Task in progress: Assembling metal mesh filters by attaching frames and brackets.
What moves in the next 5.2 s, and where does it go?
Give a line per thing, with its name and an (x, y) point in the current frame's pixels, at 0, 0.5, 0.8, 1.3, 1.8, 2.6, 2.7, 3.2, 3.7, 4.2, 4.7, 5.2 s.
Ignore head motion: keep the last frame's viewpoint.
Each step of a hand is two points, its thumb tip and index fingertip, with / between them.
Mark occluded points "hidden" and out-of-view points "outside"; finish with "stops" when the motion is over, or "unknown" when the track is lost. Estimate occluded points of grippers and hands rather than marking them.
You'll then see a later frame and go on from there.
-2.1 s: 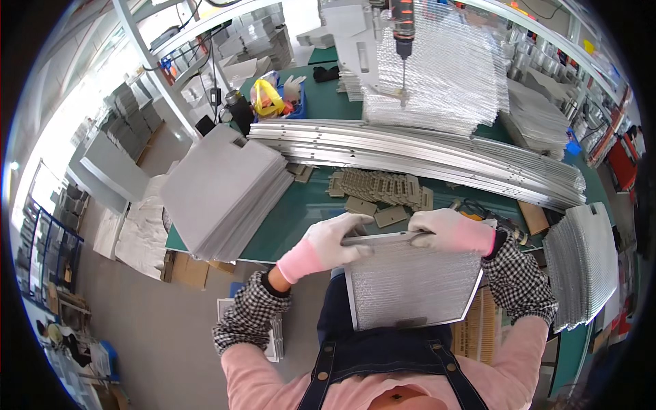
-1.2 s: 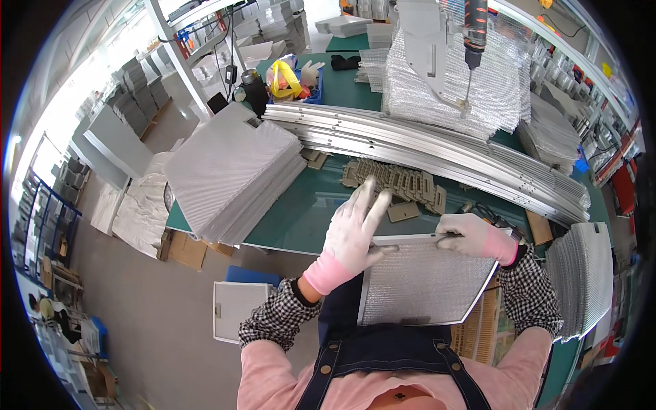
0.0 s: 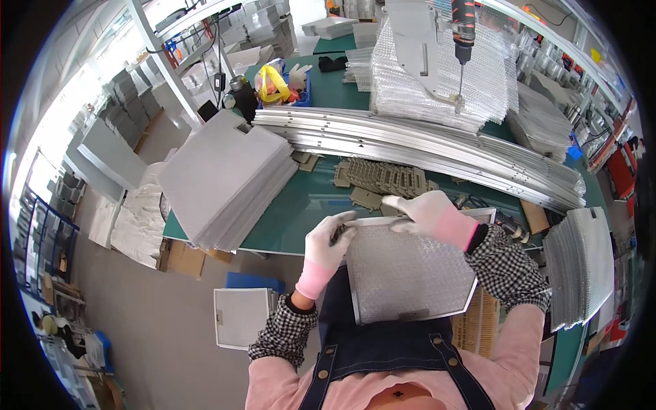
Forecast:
framed metal mesh filter: (412, 270) (416, 272) (424, 278) (357, 186) (321, 173) (316, 177) (315, 177) (312, 178) (313, 175) (312, 176) (325, 176) (332, 171)
small hammer with black handle: (464, 204) (464, 204) (464, 204) (463, 209) (497, 114) (459, 124) (470, 96) (455, 139) (469, 175) (467, 201) (477, 216) (477, 216)
orange electric screwdriver with gray screw feeder: (460, 31) (460, 31) (460, 31) (460, 31) (460, 31) (460, 31) (460, 31) (460, 31) (460, 31) (460, 31) (436, 12) (488, 7)
left hand: (352, 228)/(350, 212) (350, 233)/(350, 228) (355, 231)/(364, 228) (439, 170)/(427, 158) (423, 166)/(409, 134) (428, 174)/(402, 148) (425, 173)/(400, 149) (422, 166)/(395, 150) (411, 162)/(393, 148) (410, 167)/(398, 157) (435, 175)/(430, 153) (442, 162)/(441, 139)
right hand: (396, 232)/(388, 202) (368, 244)/(363, 217) (384, 260)/(377, 222) (462, 214)/(467, 211) (487, 125)/(469, 111) (454, 127)/(455, 112) (462, 104)/(457, 88) (440, 148)/(443, 133) (456, 171)/(434, 170) (464, 189)/(463, 170) outside unknown

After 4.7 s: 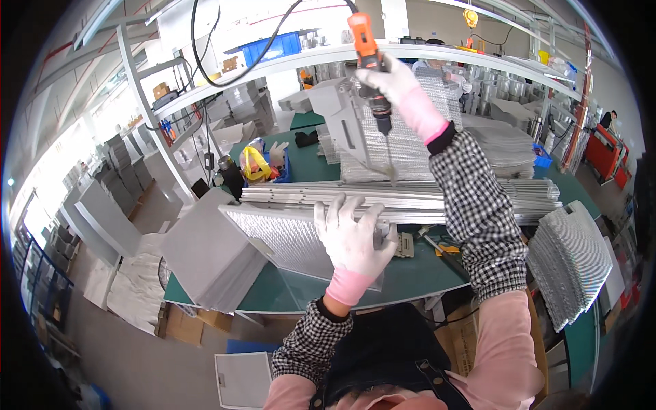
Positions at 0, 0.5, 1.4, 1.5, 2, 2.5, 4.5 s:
framed metal mesh filter: (297, 241) (304, 236) (304, 237) (307, 233) (291, 268) (342, 304) (377, 298)
orange electric screwdriver with gray screw feeder: (373, 84) (374, 90) (382, 107) (392, 106) (447, 110) (355, 183) (397, 166)
left hand: (389, 227)/(379, 209) (393, 214)/(388, 195) (387, 228)/(382, 216) (392, 227)/(387, 214) (246, 261)/(214, 246) (251, 298)/(256, 292) (320, 315)/(314, 301)
right hand: (354, 73)/(362, 63) (386, 7)/(373, 29) (369, 89)/(349, 84) (368, 80)/(351, 80) (463, 62)/(436, 61) (380, 80)/(358, 106) (421, 119)/(402, 117)

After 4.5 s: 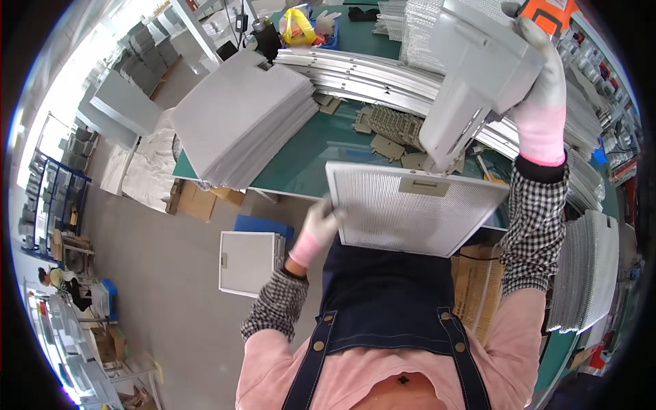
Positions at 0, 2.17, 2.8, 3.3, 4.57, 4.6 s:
framed metal mesh filter: (408, 208) (248, 268) stops
orange electric screwdriver with gray screw feeder: (502, 67) outside stops
fine gray notched mesh sheet: (236, 108) (175, 137) (206, 112) (181, 88) (398, 229) (398, 229)
shiny silver notched mesh sheet: hidden (561, 67) (557, 78) (560, 77) (397, 219) (396, 219)
left hand: (342, 213)/(339, 194) (275, 118)/(269, 96) (295, 98)/(303, 78) (179, 35)/(164, 30) (335, 153)/(354, 148) (333, 152)/(353, 148)
right hand: (534, 33)/(508, 20) (593, 84)/(589, 71) (572, 86)/(562, 77) (582, 89)/(576, 73) (460, 236)/(458, 224) (460, 236)/(458, 224)

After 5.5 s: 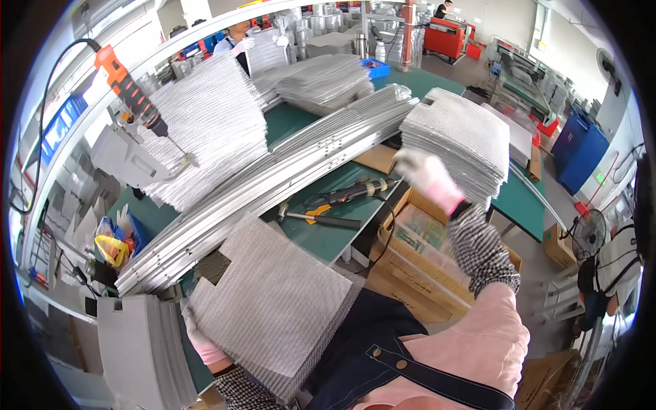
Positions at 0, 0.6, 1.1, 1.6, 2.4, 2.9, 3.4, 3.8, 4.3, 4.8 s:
silver notched mesh sheet: (463, 128) (461, 126) (526, 99) (364, 166) (278, 310) (261, 299) (289, 311) (297, 319) stops
olive-gray bracket plate: hidden hidden hidden hidden hidden hidden hidden (270, 236) (270, 236) (252, 258)
left hand: (183, 310)/(187, 297) (188, 309)/(187, 295) (193, 306)/(191, 292) (198, 306)/(196, 291) (192, 320)/(204, 305) (186, 322)/(182, 306) (217, 330)/(216, 312) (229, 334)/(230, 322) (225, 324)/(226, 312) (228, 326)/(227, 315)
right hand: (400, 172)/(396, 165) (455, 143)/(456, 129) (532, 89)/(532, 78) (414, 175)/(418, 159) (321, 253)/(314, 248) (315, 258)/(303, 232) (347, 285)/(342, 275) (312, 233)/(304, 224) (296, 207)/(299, 198) (255, 254)/(262, 251)

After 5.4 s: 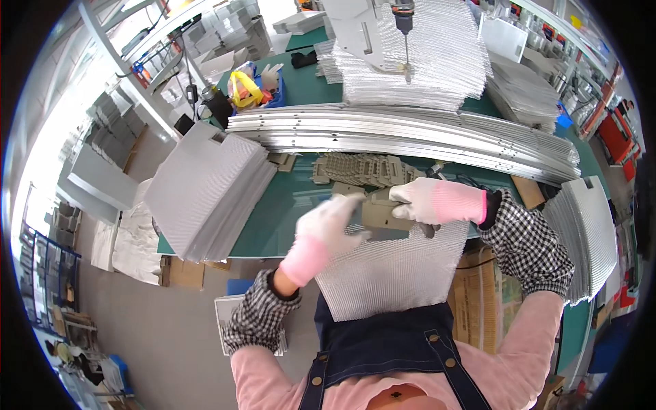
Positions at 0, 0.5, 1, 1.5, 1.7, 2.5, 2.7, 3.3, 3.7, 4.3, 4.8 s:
silver notched mesh sheet: (390, 273) (393, 267) (386, 263) (388, 267) (388, 267) (382, 251) (379, 251) (384, 253) (383, 265) (383, 270) (389, 273)
olive-gray bracket plate: (384, 213) (387, 214) (379, 212) (387, 217) (387, 221) (372, 204) (374, 203) (385, 204) (395, 221) (405, 232) (411, 239)
long aluminum frame strip: hidden hidden hidden hidden hidden hidden hidden (366, 117) (343, 210) (352, 225) (373, 228)
left hand: (362, 230)/(357, 197) (377, 227)/(365, 208) (356, 212)/(356, 199) (384, 232)/(383, 215) (380, 237)/(384, 216) (322, 189)/(320, 178) (308, 190)/(310, 183) (321, 208)/(325, 206) (327, 224)/(330, 227) (328, 236)/(324, 225) (334, 246)/(326, 230)
right hand: (399, 210)/(405, 212) (400, 211)/(400, 204) (407, 212)/(398, 198) (405, 220)/(411, 211) (405, 218)/(411, 211) (452, 138)/(443, 126) (478, 137)/(471, 125) (459, 145)/(460, 133) (356, 219)/(356, 202) (378, 227)/(379, 218) (400, 234)/(398, 224)

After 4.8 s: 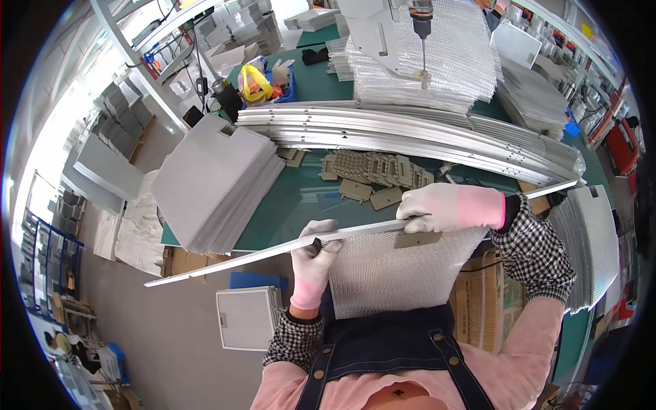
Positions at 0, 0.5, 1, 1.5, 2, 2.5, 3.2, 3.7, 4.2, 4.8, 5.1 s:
silver notched mesh sheet: (395, 272) (388, 276) (389, 276) (388, 265) (388, 262) (383, 254) (382, 257) (409, 242) (402, 253) (386, 129) (408, 239)
olive-gray bracket plate: (417, 239) (404, 243) (407, 247) (389, 234) (387, 225) (363, 224) (378, 221) (429, 196) (411, 204) (363, 23) (336, 228)
long aluminum frame strip: (381, 227) (382, 235) (386, 238) (388, 221) (382, 216) (374, 207) (379, 206) (426, 183) (409, 192) (350, 2) (327, 210)
left hand: (341, 242)/(334, 226) (330, 255)/(319, 243) (326, 258)/(312, 247) (310, 245)/(297, 231) (308, 240)/(306, 230) (310, 228)/(303, 228) (303, 225)/(305, 222) (342, 273)/(341, 275) (335, 303)/(331, 292) (330, 246)/(330, 230) (373, 321)/(375, 312)
right hand: (408, 234)/(406, 223) (410, 244)/(408, 228) (435, 241)/(432, 231) (464, 216)/(466, 209) (450, 218)/(454, 208) (435, 204)/(440, 205) (449, 247)/(445, 247) (475, 250)/(468, 247) (455, 274)/(451, 269) (521, 164)/(511, 162) (454, 203)/(451, 197)

